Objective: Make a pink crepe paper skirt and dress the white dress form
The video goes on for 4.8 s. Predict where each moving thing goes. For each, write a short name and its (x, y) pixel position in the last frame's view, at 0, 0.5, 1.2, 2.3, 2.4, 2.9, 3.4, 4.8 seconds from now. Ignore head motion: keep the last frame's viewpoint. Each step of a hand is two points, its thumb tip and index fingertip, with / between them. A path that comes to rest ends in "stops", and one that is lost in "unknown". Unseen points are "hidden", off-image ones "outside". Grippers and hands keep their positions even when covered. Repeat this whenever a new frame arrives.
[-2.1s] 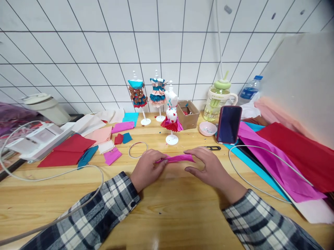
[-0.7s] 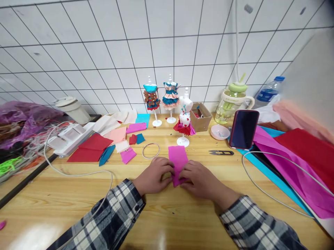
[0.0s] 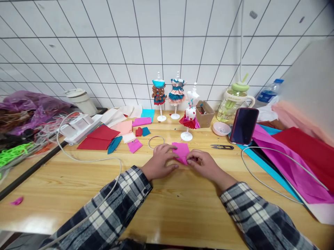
pink crepe paper piece: (181, 152) (183, 168) (181, 159) (177, 154) stops
left hand: (177, 166)/(180, 159) (181, 168)/(176, 167) (185, 171)/(180, 161) (179, 175)/(179, 169) (180, 175)/(179, 169) (177, 168)/(177, 170) (171, 165)/(170, 165) (174, 167)/(174, 166)
right hand: (187, 161)/(186, 162) (189, 157)/(187, 146) unknown

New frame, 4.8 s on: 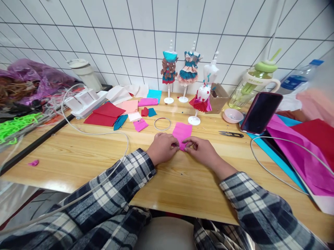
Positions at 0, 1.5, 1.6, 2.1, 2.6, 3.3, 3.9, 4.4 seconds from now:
thin white tape roll: (162, 124) (162, 124) (162, 124) (162, 124) (164, 123) (164, 121) (183, 138) (182, 137)
left hand: (178, 147)/(178, 147) (181, 144)/(180, 138) (181, 144)/(180, 138) (179, 144)/(178, 139) (166, 131)/(166, 128) (162, 126)/(160, 128) (183, 149)/(188, 147) (182, 150)/(188, 150)
right hand: (185, 149)/(183, 143) (187, 146)/(185, 139) (188, 146)/(186, 140) (192, 151)/(184, 150) (198, 141)/(191, 138) (199, 140)/(192, 136) (194, 143)/(189, 132) (189, 146)/(191, 138)

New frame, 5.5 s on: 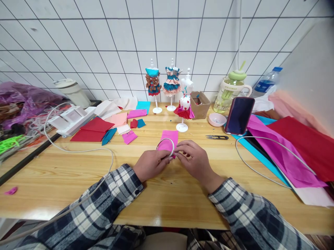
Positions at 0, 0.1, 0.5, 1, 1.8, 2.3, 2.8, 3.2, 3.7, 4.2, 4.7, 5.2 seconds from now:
pink crepe paper piece: (168, 142) (168, 142) (168, 142) (168, 142) (169, 148) (169, 147) (169, 147) (169, 147) (169, 147) (169, 147) (169, 148) (169, 150)
thin white tape roll: (165, 149) (168, 150) (150, 135) (144, 139) (141, 134) stops
small white tape strip: hidden hidden hidden (177, 150) (177, 151) (174, 154) (172, 158) (173, 150) (175, 150) (177, 154) (198, 118) hidden
left hand: (171, 158)/(173, 157) (170, 156)/(173, 157) (148, 138)/(151, 144) (145, 143)/(151, 138) (144, 143)/(148, 139) (159, 145)/(159, 144) (174, 161)/(174, 162) (169, 156)/(177, 152) (174, 161)/(180, 154) (173, 159)/(177, 158) (174, 168)/(178, 149) (165, 165)/(177, 150)
right hand: (177, 153)/(174, 149) (177, 153)/(174, 153) (188, 146)/(186, 147) (179, 151)/(179, 152) (178, 155)/(176, 154) (176, 156)/(176, 156) (175, 155)/(176, 153) (178, 155)/(174, 153) (179, 155)/(177, 154) (178, 153)/(181, 154) (198, 115)/(199, 112) (202, 100)/(200, 96)

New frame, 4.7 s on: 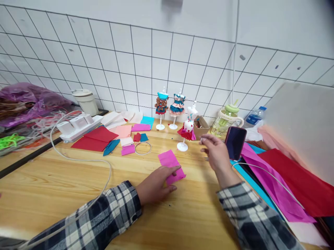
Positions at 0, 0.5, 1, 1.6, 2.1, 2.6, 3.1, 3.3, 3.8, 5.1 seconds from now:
left hand: (175, 188)/(180, 168) (166, 184)/(179, 169) (170, 184)/(179, 169) (173, 174)/(177, 174) (176, 179)/(177, 170) (180, 187)/(179, 186) (180, 187)/(180, 186) (180, 187)/(180, 186) (180, 185)/(180, 185) (180, 190)/(182, 185)
right hand: (201, 139)/(202, 136) (204, 124)/(202, 121) (203, 137)/(202, 132) (177, 172)/(177, 170) (184, 171)/(182, 172) (186, 179)/(183, 181) (183, 187)/(181, 184) (183, 186)/(181, 185) (183, 185)/(180, 184) (190, 185)/(179, 184)

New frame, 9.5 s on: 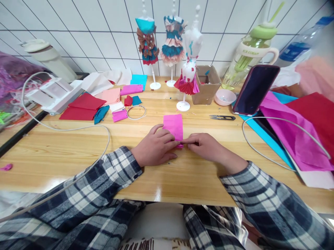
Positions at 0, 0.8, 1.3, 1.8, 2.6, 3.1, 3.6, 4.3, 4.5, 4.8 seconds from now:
left hand: (176, 156)/(181, 143) (176, 153)/(178, 145) (177, 151)/(177, 146) (175, 151)/(176, 146) (175, 151)/(179, 145) (172, 149)/(171, 145) (170, 145)/(171, 144) (175, 144)/(171, 141) (175, 143)/(171, 141) (173, 141)/(171, 138)
right hand: (190, 145)/(177, 144) (190, 145)/(177, 145) (191, 143)/(179, 143) (190, 144)/(179, 143) (183, 148)/(182, 146) (185, 148)/(181, 147) (184, 144)/(183, 146) (182, 140)/(184, 144) stops

